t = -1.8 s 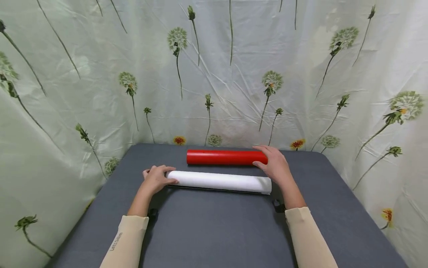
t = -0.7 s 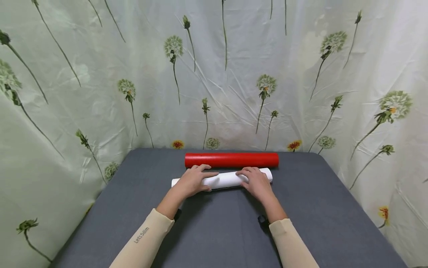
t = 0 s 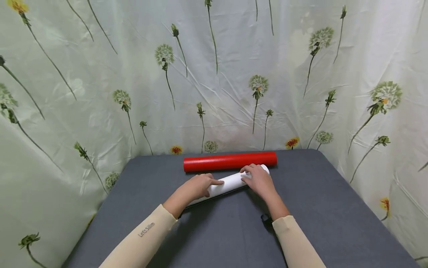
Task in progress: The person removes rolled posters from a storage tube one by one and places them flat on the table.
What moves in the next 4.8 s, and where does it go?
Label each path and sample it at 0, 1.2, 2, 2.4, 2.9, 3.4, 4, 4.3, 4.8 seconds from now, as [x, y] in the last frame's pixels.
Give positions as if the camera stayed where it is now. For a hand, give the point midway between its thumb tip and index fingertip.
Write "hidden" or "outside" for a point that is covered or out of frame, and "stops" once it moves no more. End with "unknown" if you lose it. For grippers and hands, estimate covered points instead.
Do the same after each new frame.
rolled racing poster with white back: [225, 185] [229, 204] [230, 205] [228, 205] stops
left hand: [214, 191] [228, 203] [236, 203] [234, 204] [233, 206] [233, 207] [232, 207] [229, 204] [228, 200]
right hand: [240, 178] [233, 190] stops

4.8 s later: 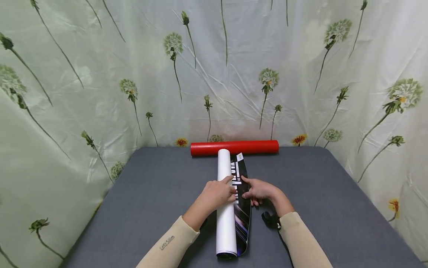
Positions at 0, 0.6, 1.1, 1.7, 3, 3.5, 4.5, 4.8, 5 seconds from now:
left hand: [234, 196] [233, 196] [232, 196] [232, 196] [229, 196] [229, 196] [227, 197] stops

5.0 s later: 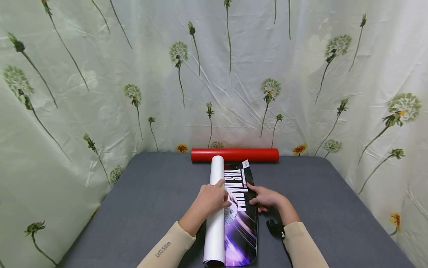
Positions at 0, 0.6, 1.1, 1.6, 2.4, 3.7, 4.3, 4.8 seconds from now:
right hand: [246, 195] [247, 195] [248, 195] [250, 195] [253, 194] stops

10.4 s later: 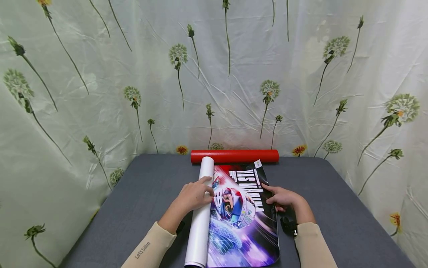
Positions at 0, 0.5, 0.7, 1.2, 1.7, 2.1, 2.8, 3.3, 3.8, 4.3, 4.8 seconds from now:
right hand: [263, 195] [265, 195] [265, 195] [267, 195] [268, 195] [269, 195] [270, 195] [272, 195] [272, 195] stops

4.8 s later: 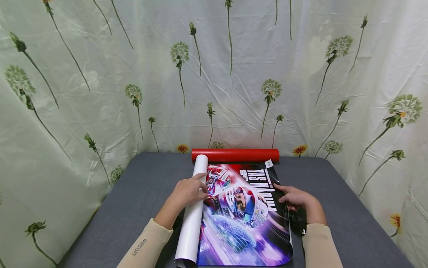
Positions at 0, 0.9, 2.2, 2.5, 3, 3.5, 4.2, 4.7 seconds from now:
left hand: [204, 197] [202, 196] [200, 198] [199, 197] [198, 197] [197, 197] [191, 197] [188, 198]
right hand: [276, 195] [278, 195] [283, 195] [286, 195] [289, 195] [291, 195] stops

